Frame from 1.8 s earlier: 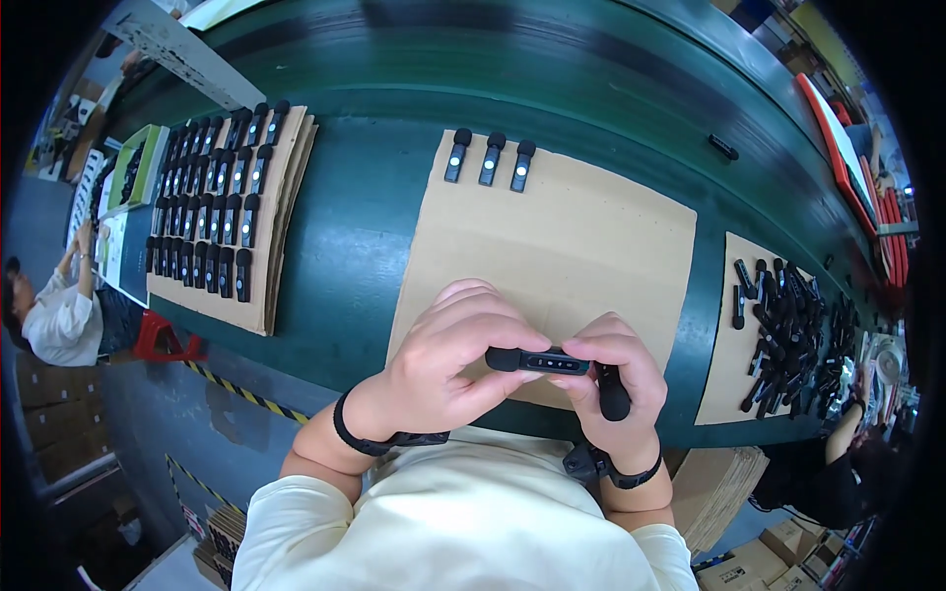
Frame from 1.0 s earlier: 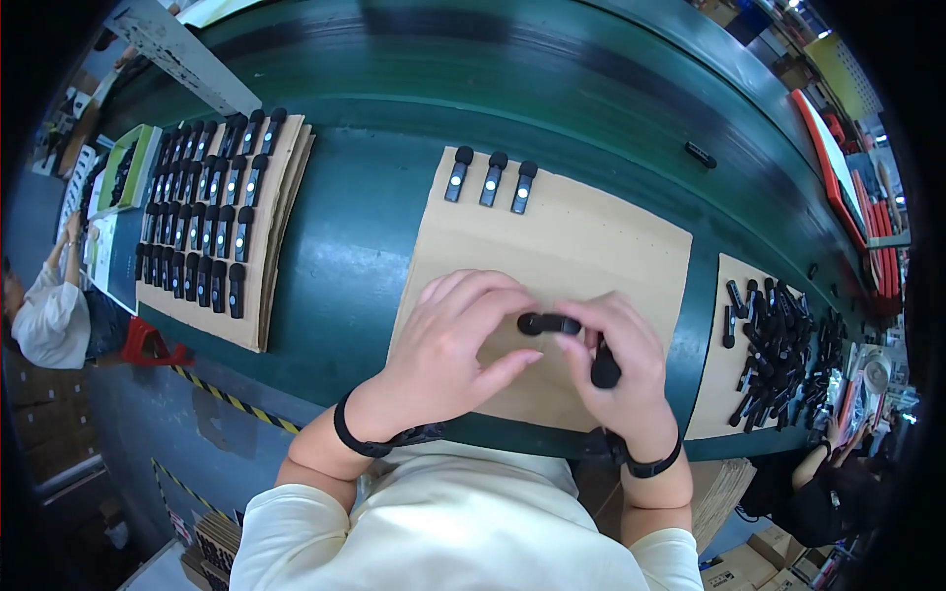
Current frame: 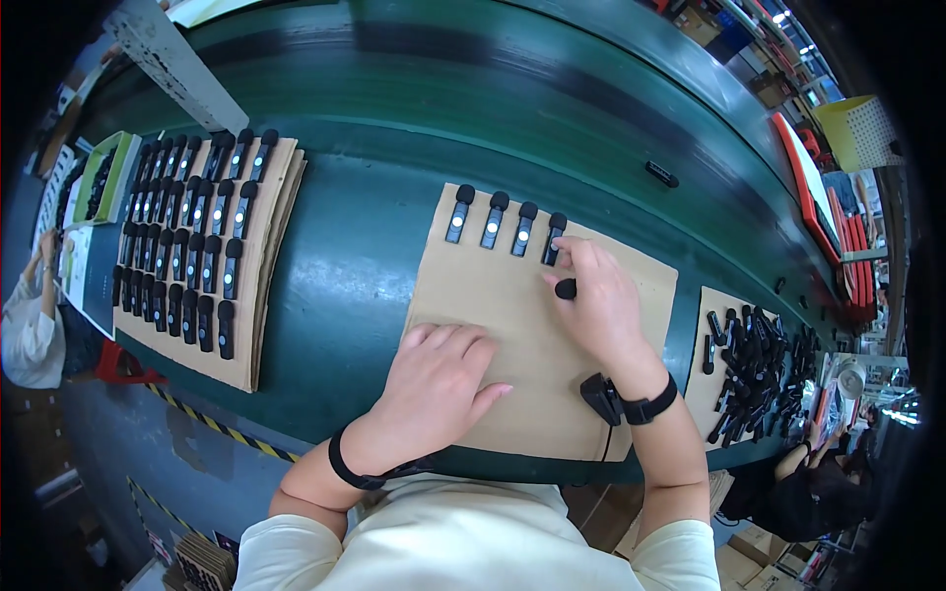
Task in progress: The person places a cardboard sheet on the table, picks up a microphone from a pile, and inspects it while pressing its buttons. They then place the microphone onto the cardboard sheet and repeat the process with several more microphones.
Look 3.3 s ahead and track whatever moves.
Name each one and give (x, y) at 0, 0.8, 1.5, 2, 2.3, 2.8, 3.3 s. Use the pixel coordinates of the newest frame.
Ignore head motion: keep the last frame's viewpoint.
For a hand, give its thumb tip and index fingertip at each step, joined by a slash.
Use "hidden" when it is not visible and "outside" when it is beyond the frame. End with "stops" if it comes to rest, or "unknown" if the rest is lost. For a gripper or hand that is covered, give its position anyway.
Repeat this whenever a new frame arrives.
black clip-on microphone: (568, 288) (561, 371) (549, 369) (543, 366) (551, 365) (585, 268) (580, 251)
left hand: (500, 388)/(495, 353) (532, 381)/(546, 356) (526, 382)/(542, 350) (525, 377)/(535, 351) (529, 375)/(539, 348) (513, 367)/(513, 334) (511, 374)/(512, 339)
right hand: (551, 280)/(560, 250) (559, 384)/(577, 359) (552, 380)/(568, 353) (546, 383)/(570, 357) (556, 378)/(570, 356) (591, 295)/(595, 278) (581, 283)/(583, 267)

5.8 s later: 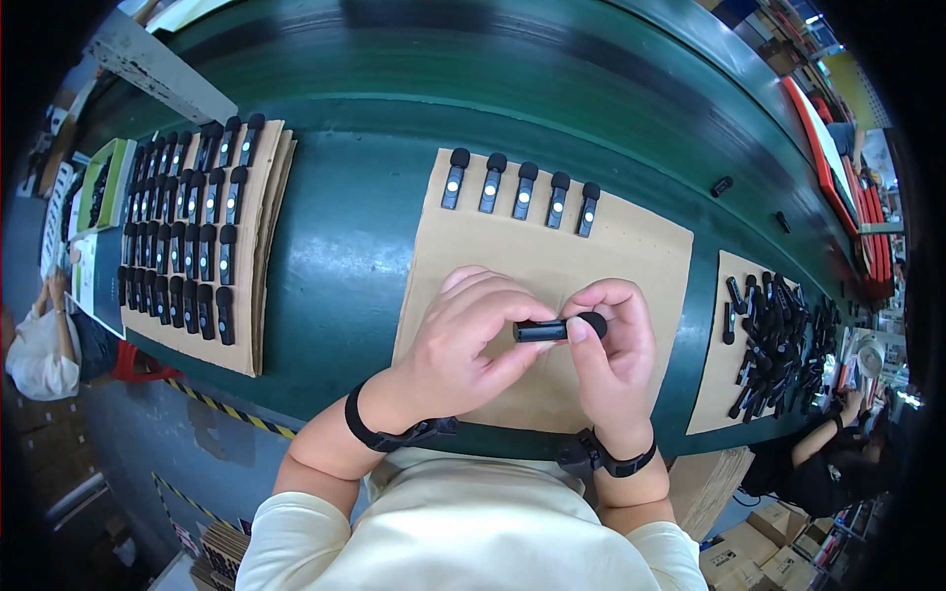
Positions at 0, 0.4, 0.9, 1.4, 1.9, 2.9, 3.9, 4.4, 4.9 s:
black clip-on microphone: (559, 328) (541, 338) (619, 268) (615, 220) stops
black clip-on microphone: (721, 186) (721, 186) (721, 186) (721, 186) (667, 150) (564, 326) (552, 330) (559, 336) (636, 261)
left hand: (536, 341)/(542, 315) (536, 351)/(547, 316) (540, 351)/(553, 302) (530, 347)/(535, 307) (531, 348)/(535, 308) (545, 348)/(561, 314) (540, 347)/(558, 315) (541, 350)/(550, 322) (534, 339)/(535, 298)
right hand: (563, 327)/(578, 296) (555, 311)/(541, 292) (623, 268)/(630, 239) (618, 207)/(621, 196) (648, 168)/(650, 155) (563, 358)/(575, 323) (567, 351)/(578, 321) (568, 354)/(588, 333) (638, 285)/(646, 267)

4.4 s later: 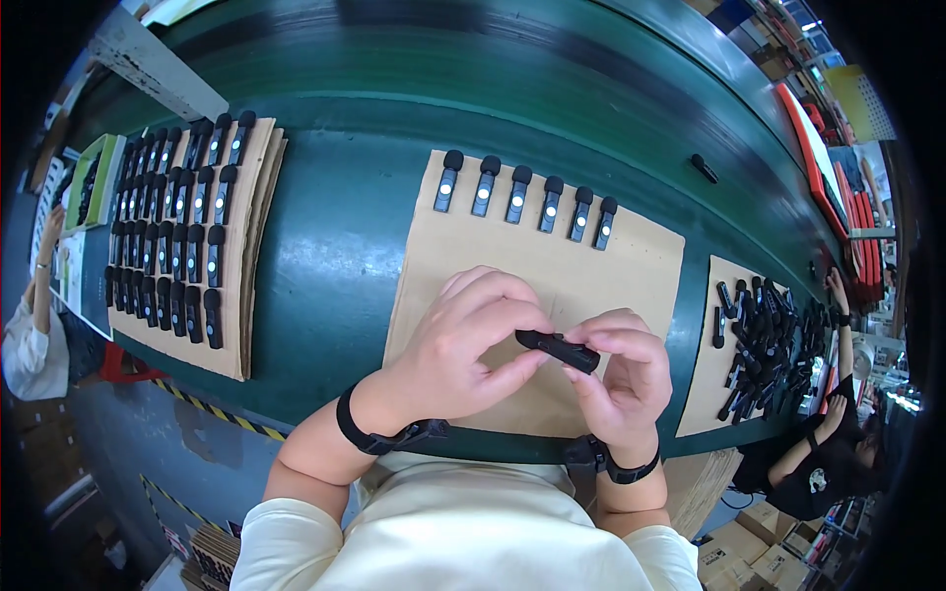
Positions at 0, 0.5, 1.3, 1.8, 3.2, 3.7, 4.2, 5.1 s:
black clip-on microphone: (557, 349) (627, 270) (627, 233) stops
black clip-on microphone: (704, 168) (704, 168) (704, 168) (661, 138) (530, 359) (521, 354) (511, 344) (543, 344)
left hand: (533, 355)/(543, 328) (525, 344)/(526, 302) unknown
right hand: (560, 360)/(581, 340) (630, 291)/(637, 272) (628, 263)/(632, 248) (666, 156)/(676, 139) unknown

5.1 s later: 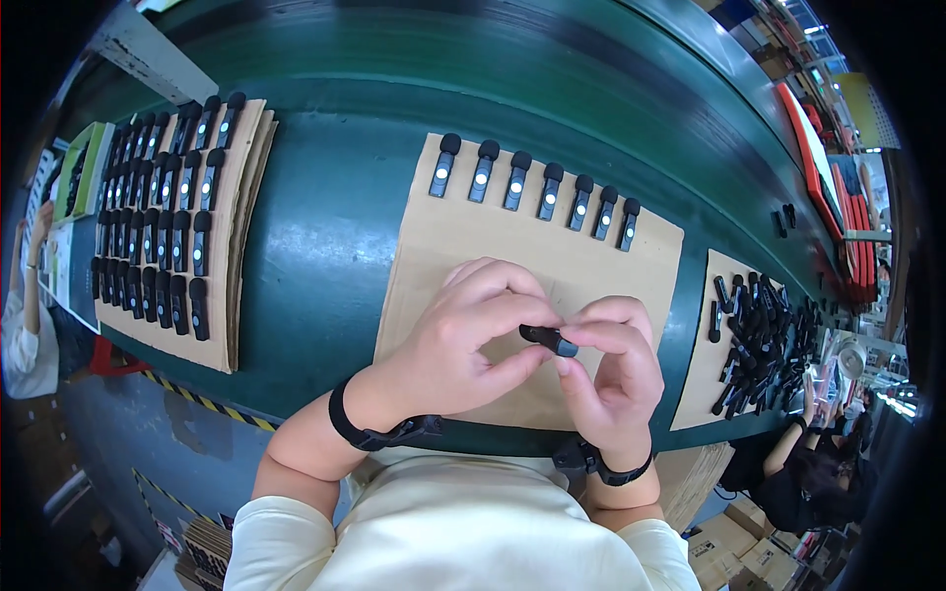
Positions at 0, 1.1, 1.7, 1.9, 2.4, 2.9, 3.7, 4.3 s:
black clip-on microphone: (548, 340) (648, 229) stops
black clip-on microphone: (714, 322) (714, 322) (715, 320) (698, 320) (575, 345) (562, 343) stops
left hand: (533, 351)/(550, 318) (513, 344)/(510, 317) (509, 340)/(510, 307) (516, 346)/(522, 309) (534, 369)/(548, 322) (534, 363)/(547, 320) (534, 359)/(547, 322) (528, 353)/(543, 322)
right hand: (559, 354)/(575, 326) (645, 262)/(650, 250) (711, 325)/(722, 314) (686, 324)/(699, 315) (557, 370)/(586, 335) (555, 363)/(578, 333) (557, 360)/(573, 333) (561, 359)/(579, 336)

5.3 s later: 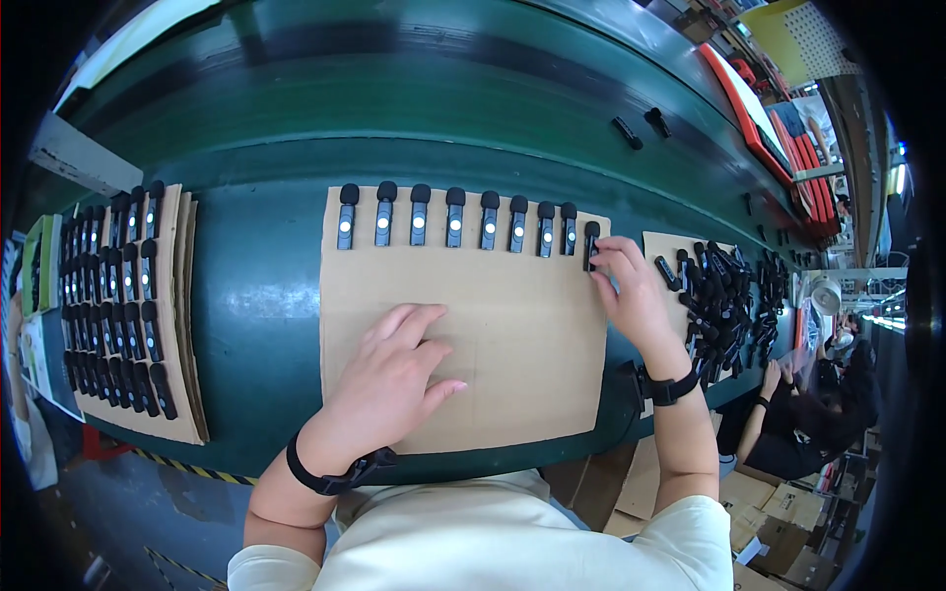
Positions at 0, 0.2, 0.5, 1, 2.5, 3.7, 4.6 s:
black clip-on microphone: (627, 133) (627, 133) (627, 133) (622, 125) (518, 371) (354, 311) (344, 287)
left hand: (453, 388)/(443, 354) (453, 388)/(442, 356) (452, 389)/(439, 359) (451, 386)/(440, 357) (485, 385)/(481, 361) (353, 326)/(339, 309) (345, 307)/(330, 291)
right hand: (599, 276)/(600, 263) (598, 263)/(600, 248) (619, 191)/(623, 173) (622, 147)/(625, 139) (502, 365)/(502, 344) (450, 349)/(459, 300) (447, 349)/(450, 310)

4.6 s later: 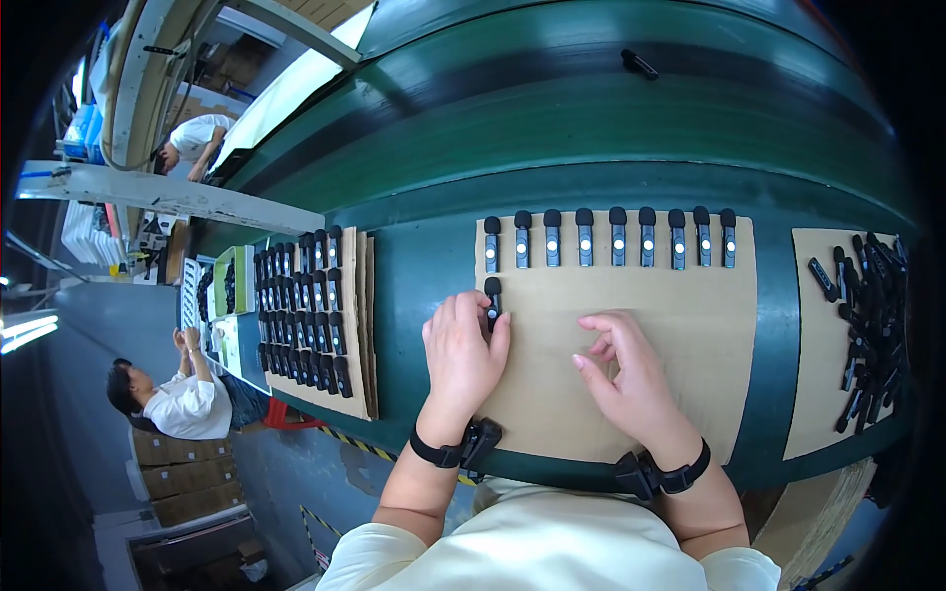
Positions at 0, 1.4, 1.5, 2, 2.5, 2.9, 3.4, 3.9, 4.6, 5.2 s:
black clip-on microphone: (640, 64) (582, 72) (588, 74) (603, 348) (588, 378) (577, 381) (575, 381) (590, 390) (516, 304) (530, 304)
left hand: (500, 319)/(485, 306) (573, 72)/(570, 63) (580, 72)/(572, 66) (576, 363)/(581, 331) (572, 394)/(567, 359) (572, 394)/(565, 364) (578, 404)/(565, 367) (577, 395)/(586, 371) (515, 324)/(513, 308) (523, 338)/(529, 312)
right hand: (584, 361)/(585, 324) (585, 350)/(583, 332) (586, 350)/(584, 332) (622, 359)/(629, 326) (597, 399)/(602, 373) (593, 395)/(602, 366) (595, 396)/(600, 372) (590, 404)/(593, 382) (604, 379)/(605, 349) (604, 375)/(604, 347)

